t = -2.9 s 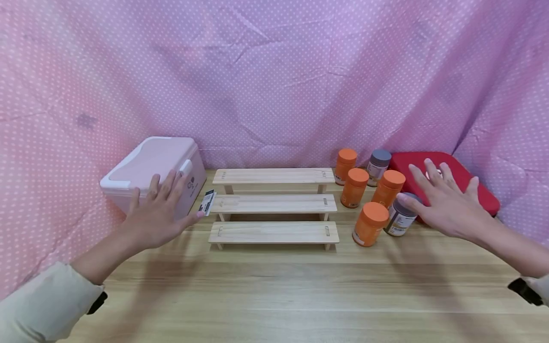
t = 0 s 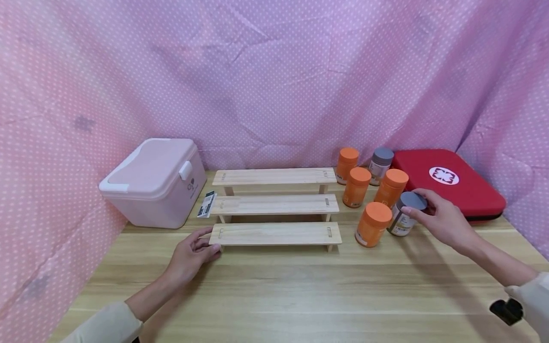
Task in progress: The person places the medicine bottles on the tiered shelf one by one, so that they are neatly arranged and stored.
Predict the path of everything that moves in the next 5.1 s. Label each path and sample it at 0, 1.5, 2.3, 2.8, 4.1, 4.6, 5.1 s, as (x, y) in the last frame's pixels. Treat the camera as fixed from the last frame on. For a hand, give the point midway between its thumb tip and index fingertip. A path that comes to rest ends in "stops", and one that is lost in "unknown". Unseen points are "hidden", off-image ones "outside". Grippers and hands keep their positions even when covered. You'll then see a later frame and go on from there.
gray-capped bottle with white and yellow label: (407, 214) (429, 165) (314, 145) (272, 143) (255, 157) stops
right hand: (409, 202) (439, 152) (312, 128) (264, 128) (244, 141) (260, 133) (344, 171)

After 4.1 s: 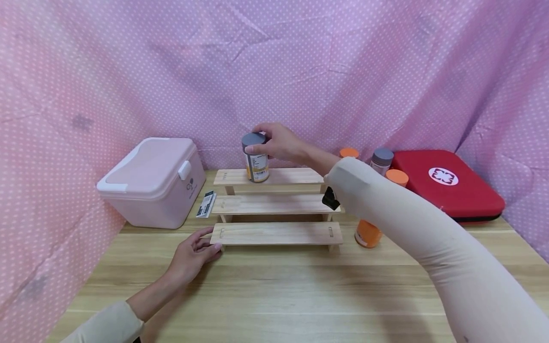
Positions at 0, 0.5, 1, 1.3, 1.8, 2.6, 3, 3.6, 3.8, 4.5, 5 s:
large orange bottle: (370, 233) (370, 233) (370, 233) (370, 233) (370, 233) (378, 227) (376, 202) (346, 162) (332, 157) (311, 158) (309, 158)
right hand: (244, 141) (260, 133) (346, 172) (386, 193) (380, 213) (378, 215) (377, 193) (347, 151) (331, 146) (305, 146) (308, 142)

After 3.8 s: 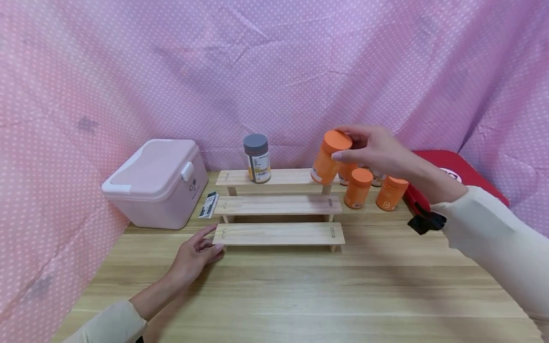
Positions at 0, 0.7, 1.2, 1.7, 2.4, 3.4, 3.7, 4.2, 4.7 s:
large orange bottle: (330, 157) (311, 158) stops
right hand: (330, 146) (305, 146) (308, 142) (349, 139) (406, 159) (399, 175) (394, 178) (394, 181) (398, 180)

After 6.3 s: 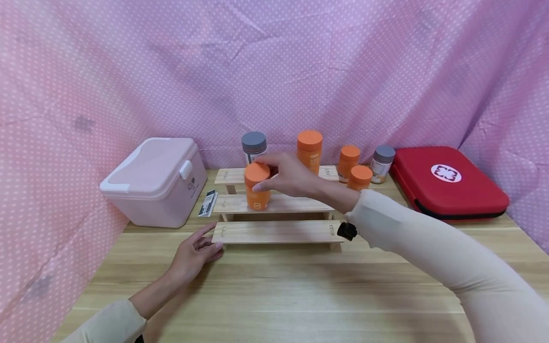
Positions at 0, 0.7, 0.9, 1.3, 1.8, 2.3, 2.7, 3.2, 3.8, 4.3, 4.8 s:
right hand: (248, 179) (243, 182) (242, 182) (241, 180) (243, 182) (280, 198) (336, 199) (374, 172) (357, 173) (356, 174) (363, 171)

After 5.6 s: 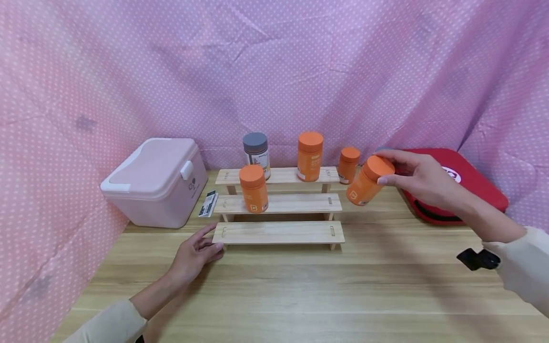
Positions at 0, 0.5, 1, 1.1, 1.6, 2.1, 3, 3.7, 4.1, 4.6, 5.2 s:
orange bottle with white B: (370, 181) (335, 183) (317, 188) stops
right hand: (376, 169) (338, 170) (316, 178) (315, 178) (313, 176) (311, 176) (346, 181) (382, 165) (386, 148) (383, 142) (380, 150)

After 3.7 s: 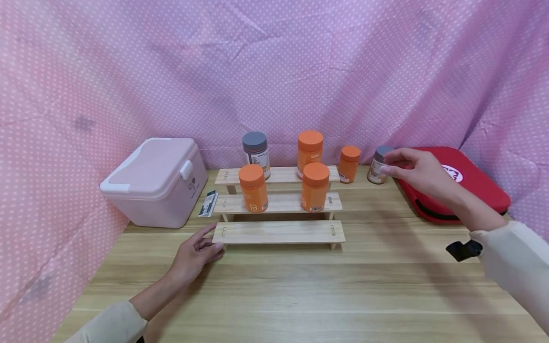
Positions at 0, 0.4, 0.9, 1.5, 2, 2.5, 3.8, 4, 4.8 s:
gray-capped bottle with white label: (380, 165) (380, 165) (380, 165) (380, 163) (380, 163) (389, 171) (354, 215) (330, 222) (264, 218)
right hand: (383, 164) (387, 147) (383, 141) (381, 148) (383, 152) (392, 162) (361, 206) (334, 214) (255, 214)

